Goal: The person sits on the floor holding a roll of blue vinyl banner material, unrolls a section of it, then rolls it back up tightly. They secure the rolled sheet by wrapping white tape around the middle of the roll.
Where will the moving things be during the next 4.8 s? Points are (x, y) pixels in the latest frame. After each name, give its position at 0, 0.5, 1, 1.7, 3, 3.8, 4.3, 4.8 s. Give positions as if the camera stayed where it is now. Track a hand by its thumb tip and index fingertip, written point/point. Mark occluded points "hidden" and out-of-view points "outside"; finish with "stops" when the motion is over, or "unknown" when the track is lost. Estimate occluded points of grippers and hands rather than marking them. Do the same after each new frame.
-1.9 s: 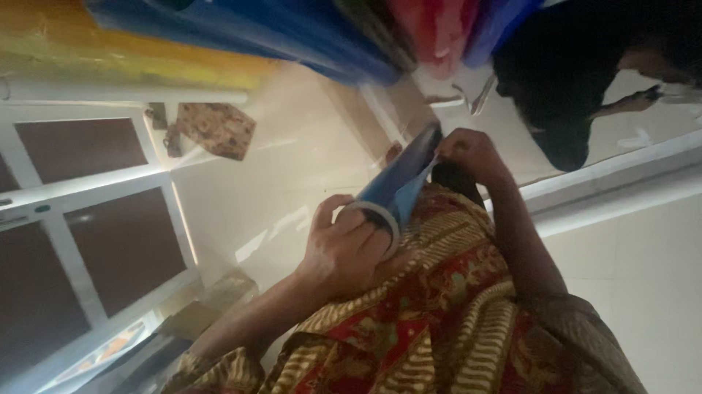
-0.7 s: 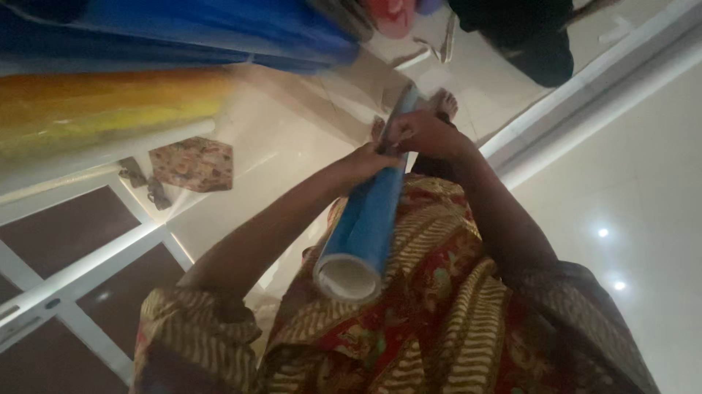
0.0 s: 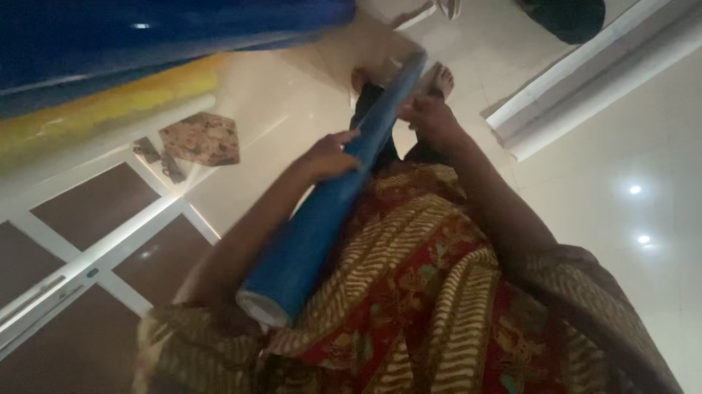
white tape strip: hidden (377, 123) (369, 125) (376, 146) (378, 114) (372, 117) (378, 120) (383, 123)
left hand: (363, 167)/(359, 127) (362, 179)/(362, 118) (351, 177)/(372, 130) (359, 179)/(373, 134) (364, 174)/(369, 120) (377, 174)/(361, 134) stops
right hand: (395, 109)/(394, 110) (372, 122)/(366, 116) (362, 128)/(357, 135) (371, 142)/(374, 142) (365, 107)/(366, 105) (360, 108)/(394, 90) (367, 120)/(361, 109) (397, 112)/(399, 125)

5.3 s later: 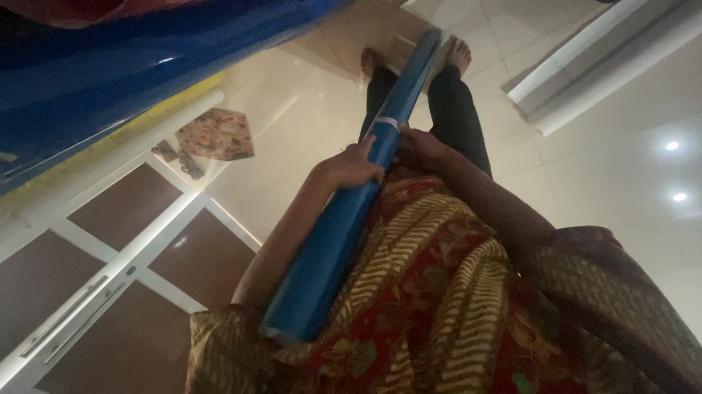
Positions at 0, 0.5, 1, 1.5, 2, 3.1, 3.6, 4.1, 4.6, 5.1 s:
blue vinyl roll: (354, 192) (352, 193) (355, 193) (352, 190) (394, 134) (314, 143) (309, 160) (310, 159) (309, 155) (356, 132)
white tape strip: (388, 121) (388, 122) (391, 121) (392, 120) (411, 127) (385, 114) (381, 124) (381, 123) (381, 120) (389, 124)
left hand: (380, 179)/(365, 133) (378, 177)/(367, 136) (382, 176)/(368, 134) (381, 171)/(369, 132) (383, 159)/(387, 121) (347, 149)/(359, 104) (341, 165)/(353, 117) (342, 168)/(354, 118) (340, 162)/(352, 114) (342, 145)/(363, 105)
right hand: (396, 115)/(381, 135) (391, 173)/(391, 121) (399, 173)/(389, 153) (397, 164)/(387, 151) (392, 152)/(392, 137) (363, 154)/(384, 128) (365, 164)/(384, 132) (366, 160)/(385, 131) (368, 161)/(381, 133) (366, 155)/(379, 135)

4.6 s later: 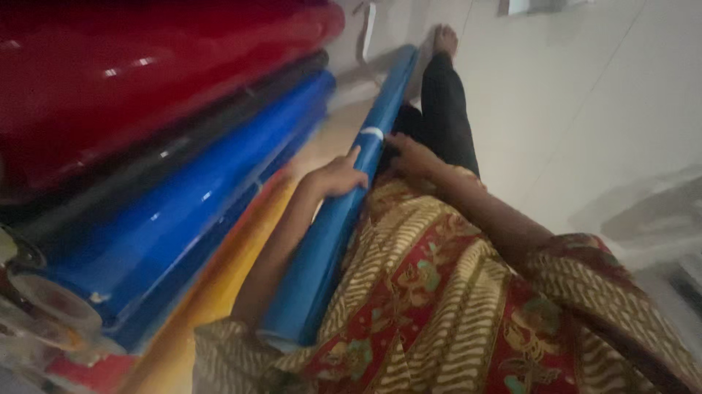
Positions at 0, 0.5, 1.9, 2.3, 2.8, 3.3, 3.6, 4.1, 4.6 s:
blue vinyl roll: (342, 200) (365, 156) (425, 114) (402, 119) (337, 184) (336, 188) (334, 188) stops
white tape strip: (373, 131) (381, 129) (407, 133) (392, 126) (375, 119) (375, 122) (373, 122) stops
left hand: (363, 185)/(350, 147) (360, 173)/(356, 135) (390, 124)/(388, 83) (374, 140)/(376, 99) (360, 170)/(352, 133) (362, 174)/(350, 133) (359, 173)/(348, 133) stops
right hand: (391, 168)/(384, 140) (386, 165)/(384, 142) (397, 166)/(394, 142) (392, 148)/(386, 124) (394, 157)/(388, 129) (390, 158)/(384, 127) (386, 164)/(386, 131) (380, 163)/(381, 130) (386, 156)/(379, 129)

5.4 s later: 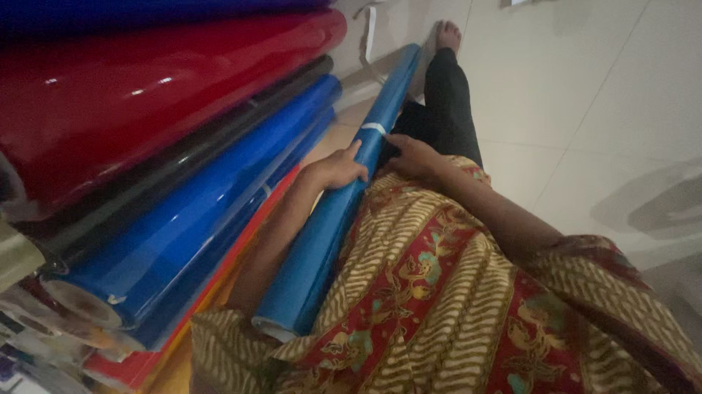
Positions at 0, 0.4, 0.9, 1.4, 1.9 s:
right hand: (387, 166)/(386, 133) (390, 155)/(380, 125) (393, 146)/(379, 123) stops

